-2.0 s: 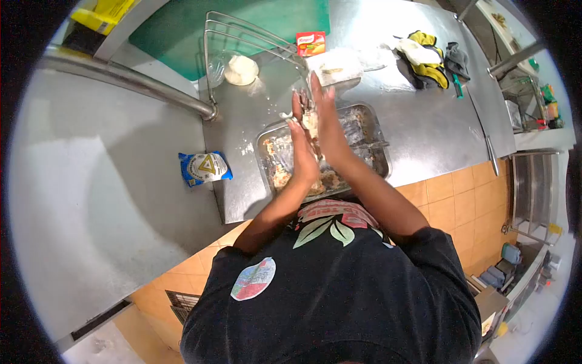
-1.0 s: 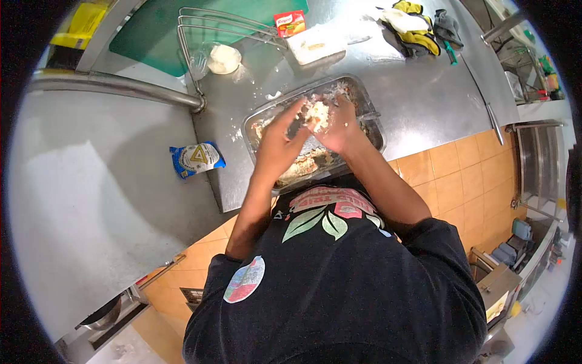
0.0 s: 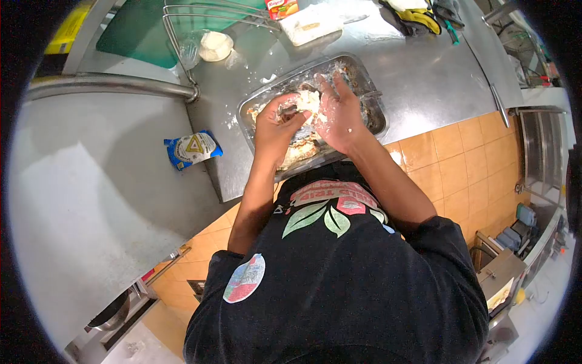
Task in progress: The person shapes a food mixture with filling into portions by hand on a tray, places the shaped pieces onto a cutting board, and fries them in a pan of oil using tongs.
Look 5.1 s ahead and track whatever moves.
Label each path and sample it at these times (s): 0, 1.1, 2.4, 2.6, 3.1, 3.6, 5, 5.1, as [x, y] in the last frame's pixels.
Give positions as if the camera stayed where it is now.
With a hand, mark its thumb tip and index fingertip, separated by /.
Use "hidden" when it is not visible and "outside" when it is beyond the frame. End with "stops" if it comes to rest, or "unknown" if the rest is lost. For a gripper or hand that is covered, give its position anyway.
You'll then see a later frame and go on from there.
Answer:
raw dough portion with filling: [308, 102] [336, 118] [471, 175] [490, 217] [504, 275] [506, 302] stops
left hand: [309, 115]/[300, 97] [243, 92]/[275, 85] [476, 163]/[474, 159] [511, 223]/[513, 226] [505, 263]/[503, 263] [511, 300]/[507, 301] stops
right hand: [337, 72]/[315, 80] [343, 93]/[334, 99] [489, 177]/[478, 160] [508, 219]/[506, 211] [520, 293]/[521, 287] [492, 324]/[493, 320] [501, 323]/[500, 320] [484, 326]/[483, 328]

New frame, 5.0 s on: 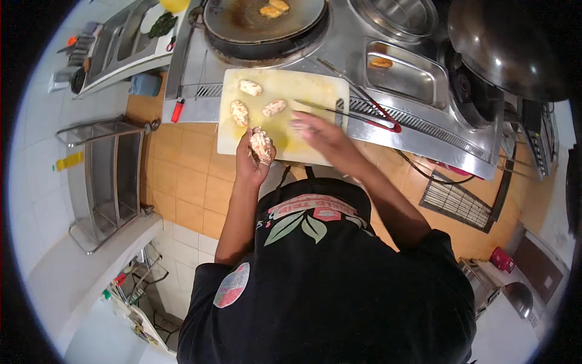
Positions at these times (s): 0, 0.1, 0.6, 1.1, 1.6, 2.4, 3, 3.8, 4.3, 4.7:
raw dough portion with filling: [262, 146] [263, 146] [264, 140] [258, 143] [224, 151] [214, 148] [214, 145] [218, 144] [214, 150] [213, 153]
red-handled metal tongs: [356, 104] [356, 104] [347, 101] [345, 56] [296, 21] [288, 26] [302, 20] [292, 33] stops
golden fried piece: [270, 12] [270, 12] [270, 12] [270, 12] [270, 12] [251, 24] [268, 12] [258, 29] stops
left hand: [248, 131]/[256, 130] [250, 130]/[258, 130] [249, 127]/[259, 126] [242, 130]/[251, 127] [209, 143]/[217, 137] [200, 141]/[209, 135] [200, 137]/[208, 131] [203, 136]/[211, 129] [198, 144]/[207, 136] [197, 145]/[206, 139]
right hand: [303, 136]/[295, 115] [353, 126]/[355, 110] [375, 128]/[377, 114] [376, 88]/[381, 65] [321, 34]/[327, 16] [314, 27]/[317, 36] [333, 29]/[334, 36] [322, 45]/[318, 30] [319, 50]/[320, 36] [316, 45]/[313, 32]

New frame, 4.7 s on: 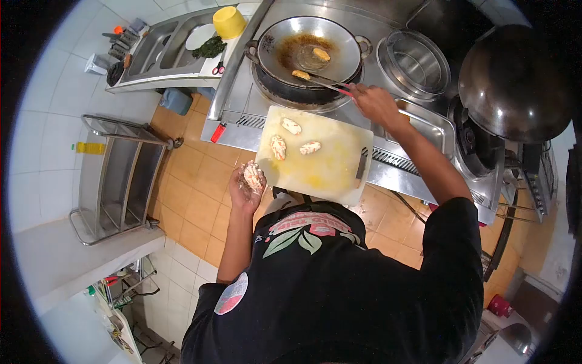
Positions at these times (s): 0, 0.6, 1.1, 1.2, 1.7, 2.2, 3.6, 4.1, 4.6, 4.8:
raw dough portion with filling: [254, 177] [249, 178] [249, 175] [250, 175] [260, 167] [291, 142] [301, 149] [301, 165] [296, 165] [282, 174]
red-handled metal tongs: [333, 85] [327, 80] [325, 79] [326, 79] [342, 90] [424, 108] [437, 152] [436, 146] [409, 88] [364, 62]
golden fried piece: [301, 75] [297, 73] [295, 72] [294, 73] [298, 80] [366, 92] [407, 139] [399, 136] [404, 127] [404, 127]
left hand: [240, 166]/[249, 163] [235, 167]/[244, 165] [235, 166]/[244, 162] [236, 165]/[245, 161] [246, 159]/[255, 154] [276, 131]/[287, 126] [287, 137]/[298, 133] [283, 153]/[296, 147] [279, 155]/[291, 149] [264, 166]/[276, 158]
right hand: [355, 99]/[354, 87] [357, 91]/[347, 79] [358, 91]/[350, 79] [358, 91]/[351, 79] [375, 107]/[375, 104] [459, 133]/[456, 139] [458, 173]/[458, 168] [460, 163]/[460, 154] [437, 111]/[438, 95] [391, 80]/[392, 69]

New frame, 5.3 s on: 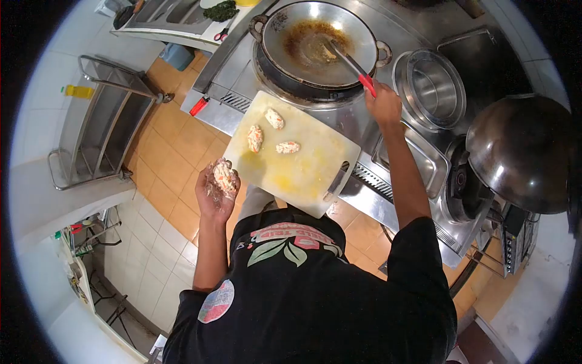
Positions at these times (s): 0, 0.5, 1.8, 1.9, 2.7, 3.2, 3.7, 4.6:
raw dough portion with filling: [225, 178] [207, 173] [199, 173] [201, 173] [210, 167] [204, 171] [210, 162] [222, 162]
red-handled metal tongs: [351, 64] [352, 72] [349, 60] [348, 57] [335, 80] [325, 82] [327, 87] [338, 89]
golden fried piece: [328, 51] [325, 48] [322, 41] [323, 41] [297, 64] [292, 59] [293, 59] [300, 64]
left hand: [208, 166]/[221, 160] [190, 162]/[202, 155] [184, 162]/[196, 155] [185, 162]/[197, 155] [194, 155]/[206, 150] [188, 160]/[200, 154] [196, 150]/[208, 146] [208, 148]/[221, 145]
right hand: [367, 88]/[373, 82] [373, 91]/[371, 98] [373, 79]/[378, 65] [369, 77]/[375, 63] [367, 99]/[370, 89] [354, 104]/[354, 91] [346, 111]/[349, 97] [358, 114]/[359, 100]

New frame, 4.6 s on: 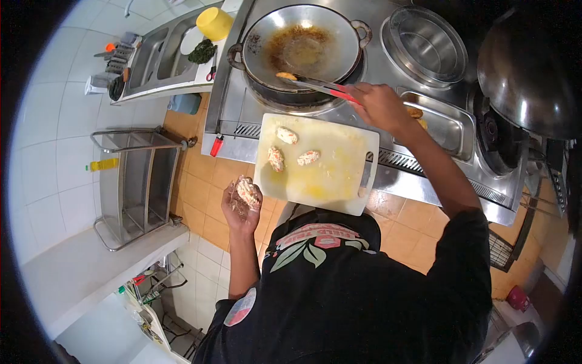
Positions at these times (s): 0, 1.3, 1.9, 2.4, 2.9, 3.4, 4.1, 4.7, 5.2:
raw dough portion with filling: [247, 192] [277, 174] [290, 164] [290, 181] [295, 191] [298, 180] [276, 153] [235, 164] [260, 176]
red-handled metal tongs: [326, 88] [451, 231] [475, 179] [462, 155] [414, 187] [377, 169] [387, 171] stops
golden fried piece: [286, 76] [355, 229] [423, 144] [436, 128] [432, 124] stops
left hand: [231, 184]/[241, 177] [260, 163]/[274, 158] [275, 152]/[287, 145] [274, 169]/[286, 164] [283, 175]/[291, 177] [276, 166]/[300, 153] [256, 141]/[249, 116] [202, 149]/[214, 114] [206, 174]/[217, 120]
right hand: [354, 105]/[351, 90] [516, 230]/[513, 210] [512, 226]/[505, 216] [477, 182]/[481, 172] [432, 200]/[438, 184] [407, 194]/[412, 174] [288, 149]/[278, 121] [249, 168]/[235, 128] [282, 173]/[264, 129]

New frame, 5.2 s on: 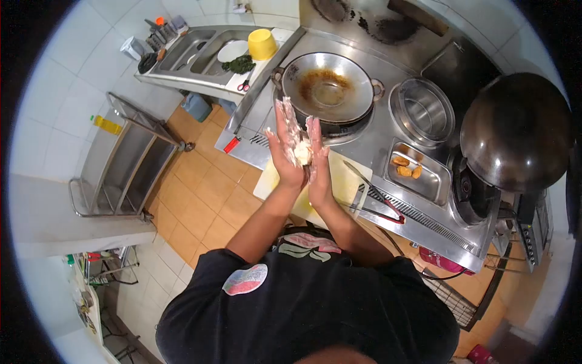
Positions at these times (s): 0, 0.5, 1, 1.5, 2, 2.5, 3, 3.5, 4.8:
raw dough portion with filling: [303, 151] [313, 158] [308, 171] [319, 158] [312, 156] [294, 145] [323, 151] [308, 144] hidden
left hand: [265, 132]/[282, 102] [284, 144]/[291, 115] [291, 159]/[305, 149] [303, 153]/[290, 139] [286, 141]/[293, 135] [283, 123]/[292, 132] [335, 159]/[319, 127] [297, 134]/[297, 129] [305, 128]/[309, 126]
right hand: [327, 147]/[313, 122] [338, 146]/[323, 129] [363, 140]/[338, 127] [332, 138]/[311, 142] [318, 135]/[306, 139] [319, 133]/[321, 115] [341, 139]/[322, 127] [320, 126]/[313, 122] [333, 131]/[317, 123]

